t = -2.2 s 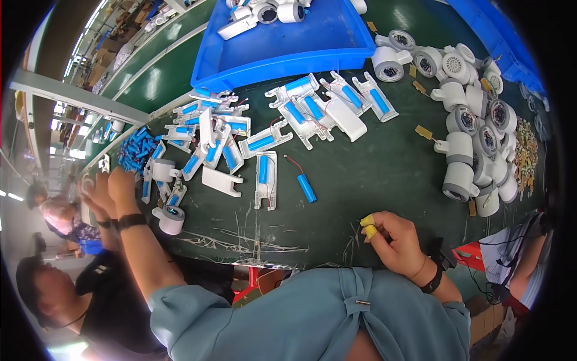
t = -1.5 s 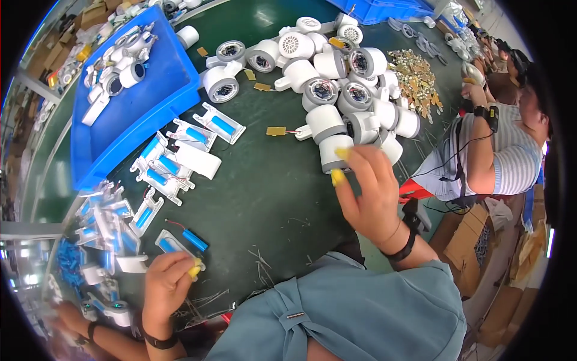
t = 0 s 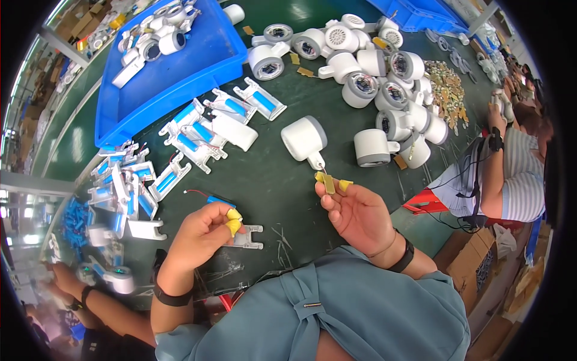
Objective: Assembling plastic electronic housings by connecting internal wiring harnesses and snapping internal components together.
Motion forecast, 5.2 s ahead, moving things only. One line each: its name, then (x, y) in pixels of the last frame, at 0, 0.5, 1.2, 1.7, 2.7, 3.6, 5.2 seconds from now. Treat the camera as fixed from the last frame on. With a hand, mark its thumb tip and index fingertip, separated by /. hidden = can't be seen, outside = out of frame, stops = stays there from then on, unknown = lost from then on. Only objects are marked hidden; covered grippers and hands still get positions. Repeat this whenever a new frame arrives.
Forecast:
white fan head with wired circuit board: (304, 139) (312, 172) (311, 175) (311, 177) (312, 177) (306, 177) (321, 201)
white housing shell with blue battery: (242, 236) (264, 243) (264, 225) (261, 224) (241, 227) hidden (278, 233)
left hand: (235, 226)/(239, 220) (254, 239)/(262, 233) (281, 242)/(280, 230) (282, 241)/(282, 230) (270, 238)/(275, 225) (268, 231)/(270, 212) (298, 254)/(296, 238)
right hand: (345, 186)/(320, 180) (305, 230)/(295, 228) (306, 240)/(294, 243) (305, 242)/(301, 251) (296, 232)/(293, 232) (320, 213)/(339, 167) (310, 231)/(342, 169)

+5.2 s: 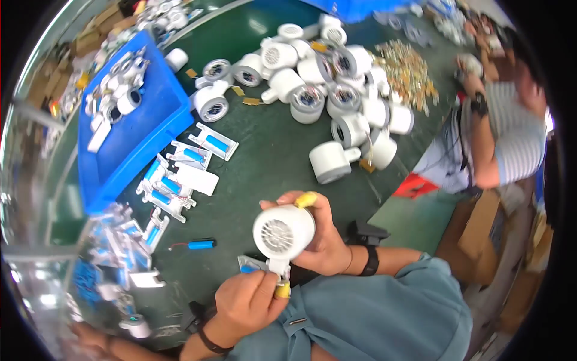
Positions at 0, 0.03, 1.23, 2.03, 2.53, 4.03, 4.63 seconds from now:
white fan head with wired circuit board: (283, 231) (289, 233) (255, 221) (265, 209) (202, 137) hidden hidden
white housing shell with blue battery: (253, 266) (257, 269) (261, 277) (265, 265) (180, 141) hidden hidden
left hand: (278, 281)/(270, 268) (283, 283)/(274, 270) (244, 281)/(244, 261) (243, 266)/(244, 246) (182, 116)/(184, 109) (168, 187)/(174, 175) (232, 184)/(227, 156)
right hand: (281, 260)/(294, 198) (283, 263)/(297, 198) (270, 250)/(264, 196) (274, 237)/(274, 182) (264, 219)/(259, 200) (269, 238)/(265, 230) (301, 225)/(295, 204)

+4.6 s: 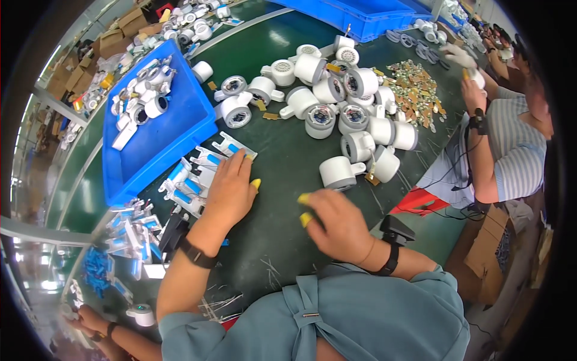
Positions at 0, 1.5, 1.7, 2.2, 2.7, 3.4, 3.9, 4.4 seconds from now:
white fan head with wired circuit board: (337, 172) (270, 196) (267, 182) (271, 181) (282, 194) (280, 196) (278, 200) (275, 200)
white housing shell with blue battery: (210, 159) (205, 247) (230, 256) (236, 267) (245, 267) (258, 258) (259, 244) (259, 248)
left hand: (251, 188)/(248, 163) (187, 255)/(182, 247) (198, 262)/(196, 254) (216, 268)/(216, 261) (234, 262)/(236, 252) (266, 256)/(270, 244) (268, 258)/(270, 248) (265, 259)/(266, 242)
right hand: (310, 228)/(305, 209) (289, 226)/(294, 214) (285, 228)/(279, 220) (266, 212)/(253, 210) (292, 242)/(280, 237) (288, 250)/(281, 252) (287, 251)/(284, 248) (284, 254)/(280, 247)

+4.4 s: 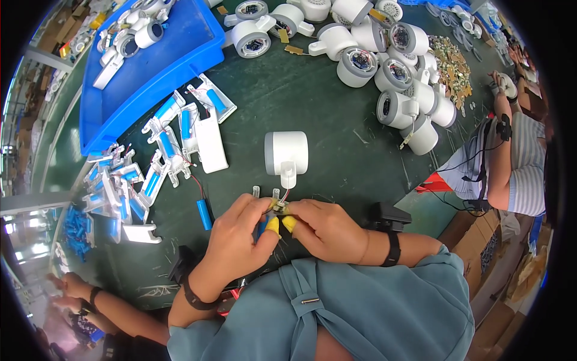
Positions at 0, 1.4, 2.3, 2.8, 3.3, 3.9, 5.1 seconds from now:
white fan head with wired circuit board: (286, 153) (307, 174) (306, 179) (298, 116) outside hidden hidden
white housing shell with blue battery: (265, 217) (271, 206) (282, 219) (289, 214) outside hidden hidden
left hand: (269, 227)/(273, 207) (277, 228)/(277, 209) (285, 244)/(291, 229) (274, 197)/(284, 180) outside (227, 112)/(240, 100) (265, 13)/outside
right hand: (293, 223)/(290, 214) (310, 200)/(315, 147) (304, 219)/(319, 151) (297, 166)/(321, 93) (247, 150)/(252, 119) (249, 152)/(249, 128) (250, 156)/(248, 140)

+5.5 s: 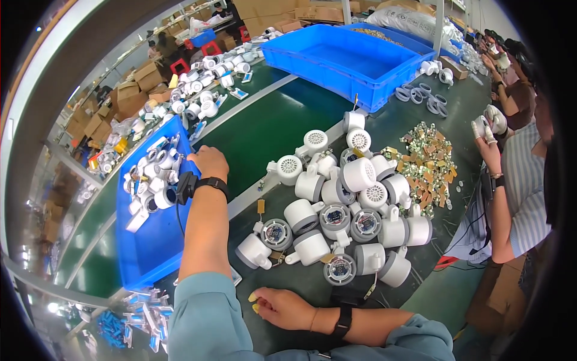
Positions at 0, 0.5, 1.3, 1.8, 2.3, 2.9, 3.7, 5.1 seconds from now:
white fan head with wired circuit board: (212, 211) (228, 309) (270, 333) (261, 320) (269, 317) (272, 316) (272, 317) (286, 334)
blue battery with wire lead: (229, 346) (229, 346) (229, 346) (222, 342) (237, 355) outside hidden hidden
left hand: (219, 162)/(211, 153) (222, 322)/(227, 286) (211, 342)/(214, 331) (233, 345)/(224, 332) (246, 347)/(245, 340) (266, 359)/(267, 354) (272, 360)/(270, 353) outside/(279, 354)
right hand: (257, 309)/(255, 298) (269, 277)/(256, 288) (313, 350)/(304, 348) (293, 337)/(282, 335) (287, 349)/(278, 351) (287, 354)/(283, 356) (286, 352)/(283, 351) (301, 340)/(287, 313)

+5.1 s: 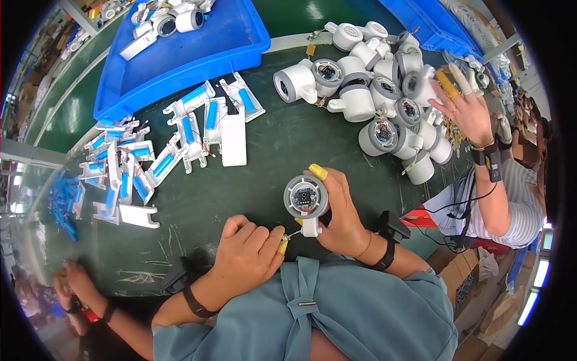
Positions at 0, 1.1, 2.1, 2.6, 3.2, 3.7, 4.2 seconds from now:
white fan head with wired circuit board: (306, 197) (146, 284) (104, 285) stops
white fan head with wired circuit board: (294, 83) (294, 83) (297, 110) (289, 138) (293, 140) (291, 142) (288, 154)
white housing shell with blue battery: (214, 118) (214, 118) (191, 146) (259, 219) (221, 200) (244, 209) (254, 220)
left hand: (276, 250)/(280, 231) (109, 284)/(107, 276) (170, 167)/(171, 154) (234, 223)/(239, 213) (200, 211)/(197, 203) (235, 246)/(259, 234) (257, 227)/(268, 221)
right hand: (305, 218)/(314, 168) (305, 202)/(305, 157) (294, 162)/(305, 145) (294, 196)/(279, 191) (295, 199)/(281, 192) (299, 203)/(285, 196) (294, 214)/(281, 216)

